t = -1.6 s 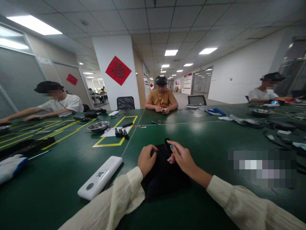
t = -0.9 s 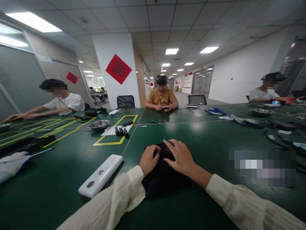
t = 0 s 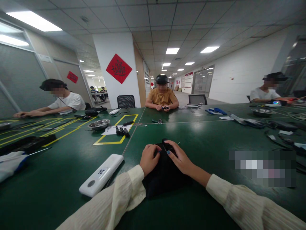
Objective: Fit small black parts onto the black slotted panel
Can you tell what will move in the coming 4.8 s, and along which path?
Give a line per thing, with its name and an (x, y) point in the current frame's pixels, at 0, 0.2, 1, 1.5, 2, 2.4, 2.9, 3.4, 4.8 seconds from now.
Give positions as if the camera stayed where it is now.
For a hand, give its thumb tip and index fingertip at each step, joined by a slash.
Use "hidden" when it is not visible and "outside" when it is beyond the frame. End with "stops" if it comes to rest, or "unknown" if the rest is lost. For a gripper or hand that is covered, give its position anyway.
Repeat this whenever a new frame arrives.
small silver screw: (179, 143) (179, 143) (179, 143) (178, 144) (178, 146) (177, 146) (166, 151) (163, 159) hidden
left hand: (158, 154)/(161, 152) (158, 154)/(161, 152) (158, 153)/(161, 152) (154, 146)/(157, 145) (154, 146)/(157, 148) (155, 146)/(158, 149) (162, 156)/(164, 161) (161, 160)/(166, 160) (146, 142)/(150, 149)
right hand: (169, 153)/(165, 143) (170, 152)/(167, 142) (169, 154)/(165, 145) (181, 147)/(177, 143) (181, 147)/(178, 148) (179, 147)/(176, 147) (172, 155)/(167, 153) (167, 162)/(162, 158) (165, 156)/(163, 150)

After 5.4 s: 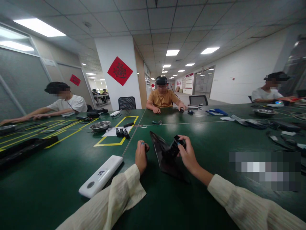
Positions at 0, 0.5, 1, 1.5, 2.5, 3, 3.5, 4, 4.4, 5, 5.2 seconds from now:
glossy black panel: (166, 161) (169, 153) (167, 155) stops
left hand: (143, 143)/(145, 147) (158, 149)/(158, 152) (159, 151)/(159, 154) (159, 151)/(158, 156) (159, 150)/(156, 161) (159, 151)/(158, 156) (159, 151)/(157, 160) (158, 151)/(158, 153) (158, 151)/(158, 155) (159, 152)/(158, 158) (159, 150)/(158, 158)
right hand: (180, 145)/(180, 140) (179, 147)/(181, 147) (176, 149)/(178, 151) (174, 151)/(176, 149) (174, 152)/(173, 147) stops

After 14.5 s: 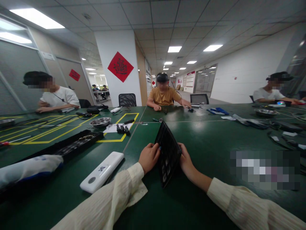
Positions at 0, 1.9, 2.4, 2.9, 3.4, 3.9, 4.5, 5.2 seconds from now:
glossy black panel: (168, 153) (161, 156) (159, 156) (158, 162) (159, 162) (160, 166) (165, 154) (166, 159)
small black bracket: hidden (170, 149) (172, 145) (169, 146) (168, 146) (163, 147) (165, 144) (166, 144)
right hand: (176, 149)/(174, 146) (175, 149)/(176, 140) (171, 149)/(173, 141) (168, 151)/(166, 143) (166, 152)/(164, 143) (164, 154)/(158, 145) (154, 178)/(153, 165) (152, 182)/(144, 174)

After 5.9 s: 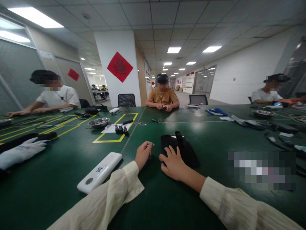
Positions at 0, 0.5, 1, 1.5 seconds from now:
right hand: (162, 165)/(161, 160) (165, 161)/(163, 154) (167, 167)/(165, 151) (164, 161)/(162, 152)

